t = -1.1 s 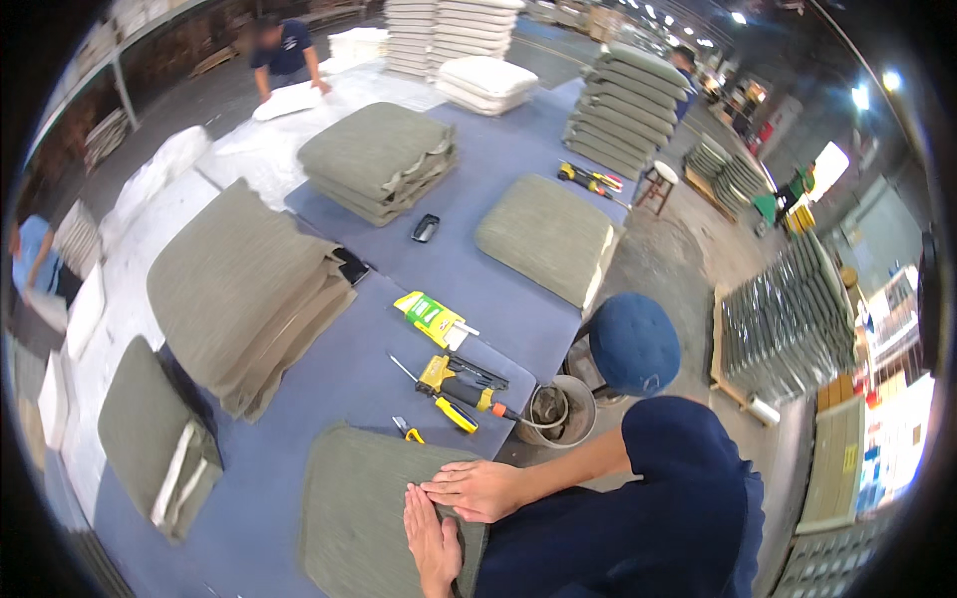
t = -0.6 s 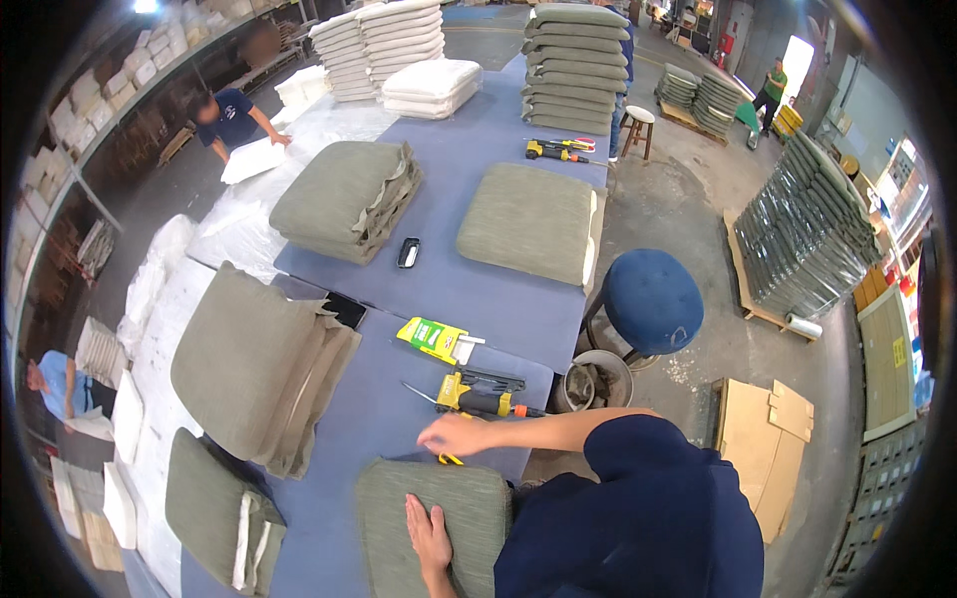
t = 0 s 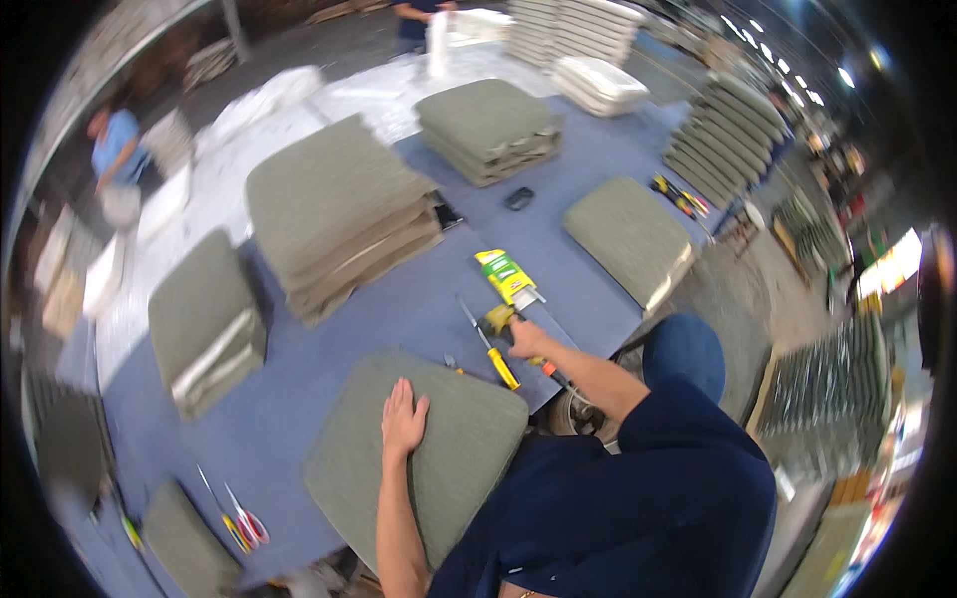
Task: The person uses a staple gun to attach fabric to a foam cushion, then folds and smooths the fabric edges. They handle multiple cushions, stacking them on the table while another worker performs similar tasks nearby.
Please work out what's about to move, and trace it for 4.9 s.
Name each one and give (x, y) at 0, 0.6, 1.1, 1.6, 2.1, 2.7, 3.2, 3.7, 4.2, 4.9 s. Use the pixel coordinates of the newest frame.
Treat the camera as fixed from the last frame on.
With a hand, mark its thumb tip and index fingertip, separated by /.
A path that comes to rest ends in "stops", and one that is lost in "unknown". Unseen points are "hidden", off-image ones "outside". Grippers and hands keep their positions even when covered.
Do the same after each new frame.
olive-green fabric-covered cushion: (419, 456) (419, 456) (419, 456) (419, 456) (355, 464) (336, 400) (309, 404) (314, 406) (314, 402) (438, 451)
yellow and black pneumatic staple gun: (511, 332) (414, 370) (399, 386) (473, 329) (514, 337) (443, 441) (443, 441) (443, 441) (443, 441) hidden
left hand: (420, 400)/(400, 383) (388, 391)/(380, 375) (375, 398)/(371, 384) (365, 580)/(365, 569) (312, 555)/(279, 556) (289, 504)/(250, 513) (245, 496)/(229, 501) (222, 488)/(231, 499) (263, 470)/(230, 474) (437, 564)/(397, 535)
right hand: (507, 350)/(508, 318) (406, 365)/(421, 356) (386, 384)/(407, 378) (468, 336)/(478, 331) (519, 350)/(511, 321) (347, 281)/(335, 288) (256, 485)/(224, 450) (228, 486)/(239, 465) (228, 466)/(230, 454) (341, 457)/(317, 455)

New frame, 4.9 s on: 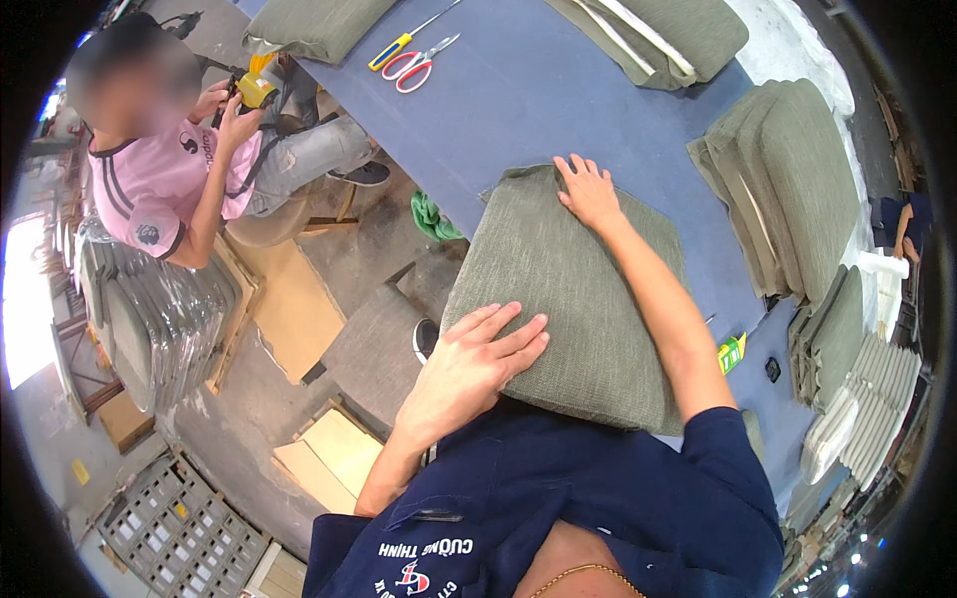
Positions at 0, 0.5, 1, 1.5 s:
left hand: (492, 378)/(543, 335) (489, 375)/(533, 338) (494, 372)/(540, 330) (505, 346)/(543, 321)
right hand: (560, 195)/(559, 164) (549, 182)/(561, 183) (529, 187)/(551, 203) (527, 176)/(546, 198)

